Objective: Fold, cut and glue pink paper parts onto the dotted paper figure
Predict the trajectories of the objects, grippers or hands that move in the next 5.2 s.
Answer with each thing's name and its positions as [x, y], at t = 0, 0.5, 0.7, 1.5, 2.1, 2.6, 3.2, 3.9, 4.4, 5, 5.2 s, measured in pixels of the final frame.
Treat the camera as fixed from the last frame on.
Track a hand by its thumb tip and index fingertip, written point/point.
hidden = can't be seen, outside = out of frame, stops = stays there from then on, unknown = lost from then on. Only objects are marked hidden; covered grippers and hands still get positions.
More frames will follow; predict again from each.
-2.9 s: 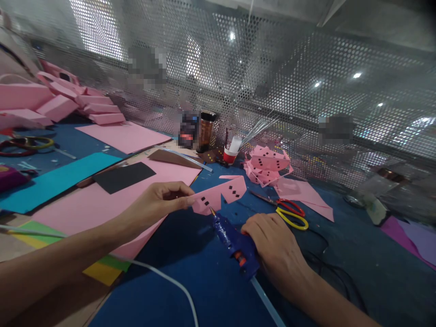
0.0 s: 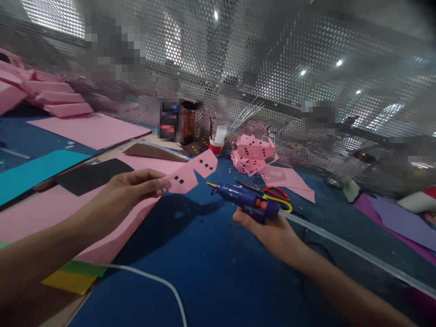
pink paper glasses with black dots: [191, 170] [181, 161] [183, 163] [185, 163] [199, 181] [201, 188] [203, 192] [200, 187] stops
blue hot glue gun: [247, 200] [256, 207] [251, 208] [252, 207] [238, 226] [228, 243] stops
left hand: [171, 181]/[169, 186] [164, 175]/[159, 172] [163, 176]/[157, 175] [164, 177]/[159, 176] [178, 192]/[176, 196] [180, 196]/[178, 201] stops
right hand: [235, 213]/[238, 213] [250, 215]/[249, 212] [247, 216]/[250, 220] [246, 215]/[248, 218] [232, 228]/[238, 232] [238, 229]/[233, 231] [239, 223]/[233, 227] [240, 226]/[232, 230] stops

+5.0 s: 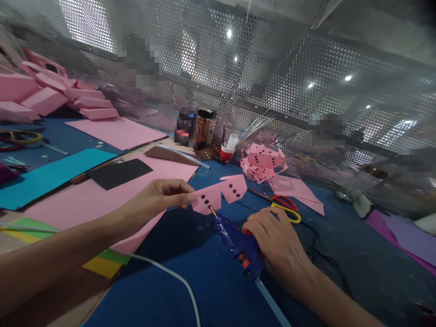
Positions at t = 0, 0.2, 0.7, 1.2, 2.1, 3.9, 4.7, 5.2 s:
pink paper glasses with black dots: [219, 192] [219, 191] [217, 189] [218, 190] [218, 187] hidden hidden [241, 219]
blue hot glue gun: [240, 244] [240, 245] [242, 244] [239, 244] [261, 233] [337, 231] [341, 228] [344, 229]
right hand: [251, 231]/[243, 233] [251, 231]/[243, 233] [250, 234]/[246, 233] [250, 234]/[243, 234] [266, 231]/[263, 225] [349, 246]/[349, 236] [346, 236]/[352, 232] [343, 223]/[335, 214]

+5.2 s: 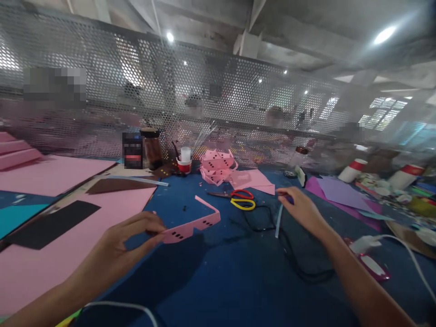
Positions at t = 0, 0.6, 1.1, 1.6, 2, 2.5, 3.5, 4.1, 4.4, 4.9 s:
pink paper glasses with black dots: [192, 227] [225, 259] [234, 259] [228, 264] [221, 263] [215, 271] [210, 256] [208, 250] [208, 251] [213, 261]
left hand: [167, 235]/[166, 235] [200, 263]/[204, 266] [213, 258]/[210, 264] [205, 257]/[203, 265] [199, 249]/[198, 254] [194, 243]/[195, 250] [189, 238]/[193, 242] [188, 235]/[191, 237] [188, 235]/[194, 239] [219, 244]/[221, 242]
right hand: [281, 198]/[277, 193] [231, 231]/[228, 229] [236, 232]/[231, 233] [236, 235]/[228, 231] [239, 233]/[232, 229] [241, 239]/[240, 239] [238, 231]/[236, 222] [236, 225]/[234, 217] [236, 225]/[234, 217] [236, 229]/[233, 221]

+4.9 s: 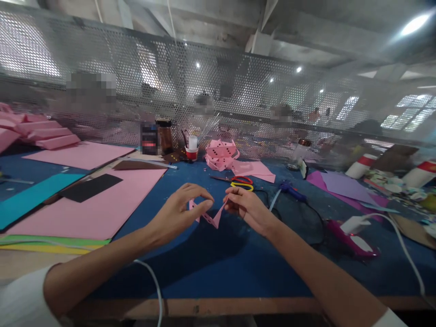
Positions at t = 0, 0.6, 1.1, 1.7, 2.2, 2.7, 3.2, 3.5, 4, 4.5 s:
pink paper glasses with black dots: [207, 217] [216, 207] [210, 212] [210, 213] [209, 214] [210, 210] [208, 211] stops
left hand: [212, 202]/[215, 204] [223, 207]/[223, 209] [220, 208]/[219, 212] [218, 211]/[219, 216] [218, 213]/[219, 216] [217, 208]/[217, 212] stops
right hand: [228, 195]/[228, 192] [228, 198]/[228, 198] [223, 206]/[222, 208] [223, 208]/[222, 213] [223, 210]/[223, 215] [229, 205]/[228, 204] [225, 210]/[223, 207] [225, 211]/[223, 207] [224, 211]/[223, 209] [224, 211]/[223, 211]

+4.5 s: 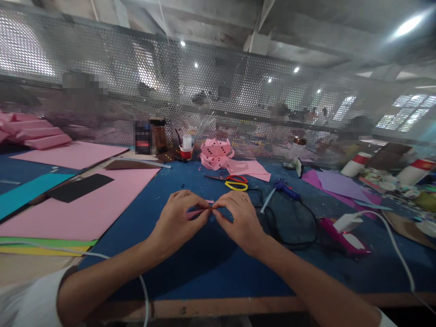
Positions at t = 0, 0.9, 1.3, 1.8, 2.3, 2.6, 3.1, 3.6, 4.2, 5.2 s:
pink paper glasses with black dots: [198, 212] [197, 213] [197, 213] [197, 212] [197, 212] [197, 211] [197, 213] [197, 230] [195, 232] [181, 250]
left hand: [209, 209]/[210, 211] [209, 210]/[210, 214] [209, 209]/[210, 214] [210, 208]/[210, 212] [209, 209]/[210, 212] [209, 208]/[208, 211] [210, 210]/[209, 215] [203, 196]/[205, 197] [206, 198]/[209, 199] [206, 205]/[207, 207]
right hand: [215, 210]/[214, 209] [212, 211]/[215, 214] [212, 210]/[216, 215] [213, 211]/[214, 213] [213, 211]/[214, 212] [215, 211]/[215, 213] [215, 212]/[215, 214] [223, 201]/[221, 204] [221, 205]/[216, 204] [213, 207]/[212, 207]

